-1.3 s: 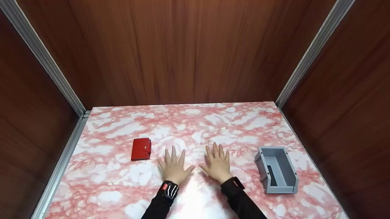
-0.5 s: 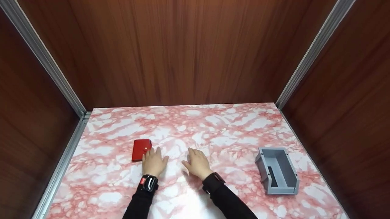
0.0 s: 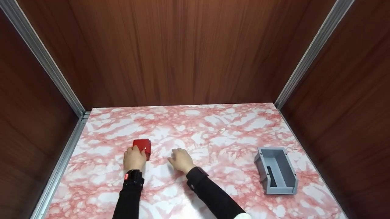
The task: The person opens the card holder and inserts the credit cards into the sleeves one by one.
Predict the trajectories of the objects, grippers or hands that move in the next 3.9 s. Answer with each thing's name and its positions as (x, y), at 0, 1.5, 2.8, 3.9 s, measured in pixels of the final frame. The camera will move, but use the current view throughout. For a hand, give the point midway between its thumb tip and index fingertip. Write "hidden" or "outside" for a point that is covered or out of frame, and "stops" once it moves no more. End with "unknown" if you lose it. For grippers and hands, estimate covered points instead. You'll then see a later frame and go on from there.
red card holder: (142, 148) (146, 151) (189, 156) (201, 163)
left hand: (143, 147) (142, 150) (185, 153) (198, 163)
right hand: (173, 153) (165, 153) (198, 150) (210, 159)

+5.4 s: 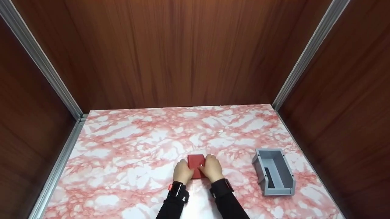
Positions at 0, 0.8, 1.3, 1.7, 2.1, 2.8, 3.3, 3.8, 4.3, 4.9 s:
red card holder: (196, 166) (196, 166) (196, 166) (197, 166) (197, 166) (197, 166) (198, 166) (197, 165) (202, 163) (204, 162)
left hand: (194, 166) (193, 165) (193, 165) (193, 165) (193, 165) (193, 165) (194, 165) (194, 164) (203, 158) (204, 160)
right hand: (206, 162) (207, 161) (208, 160) (212, 160) (213, 160) (216, 161) stops

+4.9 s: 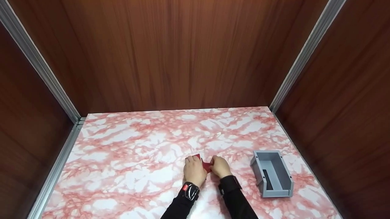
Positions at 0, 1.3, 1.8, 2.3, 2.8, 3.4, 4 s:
red card holder: (203, 165) (193, 169) (191, 169) (189, 169) stops
left hand: (202, 162) (187, 163) (179, 166) (177, 167) (175, 169) stops

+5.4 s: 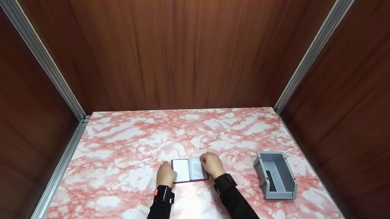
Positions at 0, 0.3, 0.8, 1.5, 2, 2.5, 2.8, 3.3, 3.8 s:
right hand: (205, 158) (204, 159) (204, 160) (202, 161) (200, 163) (199, 162) (198, 162) (194, 162) (192, 165)

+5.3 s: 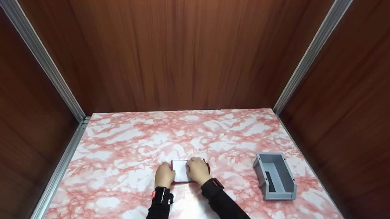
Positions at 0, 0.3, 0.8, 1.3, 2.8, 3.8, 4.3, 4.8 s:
right hand: (192, 166) (192, 166) (192, 167) (197, 163) (267, 156) (272, 169) stops

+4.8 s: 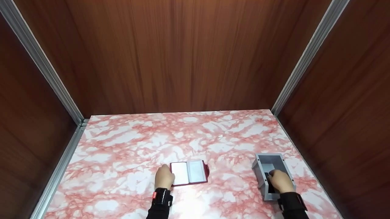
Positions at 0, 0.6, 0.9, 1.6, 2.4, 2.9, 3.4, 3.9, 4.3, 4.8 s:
black credit card: (269, 183) (269, 183) (269, 183) (269, 182) (271, 179) (274, 170) (271, 160) (248, 157) (229, 159) (212, 162)
right hand: (272, 172) (271, 172) (272, 170) (271, 173) (275, 171) (281, 161) (277, 152) (253, 148) (234, 150) (216, 154)

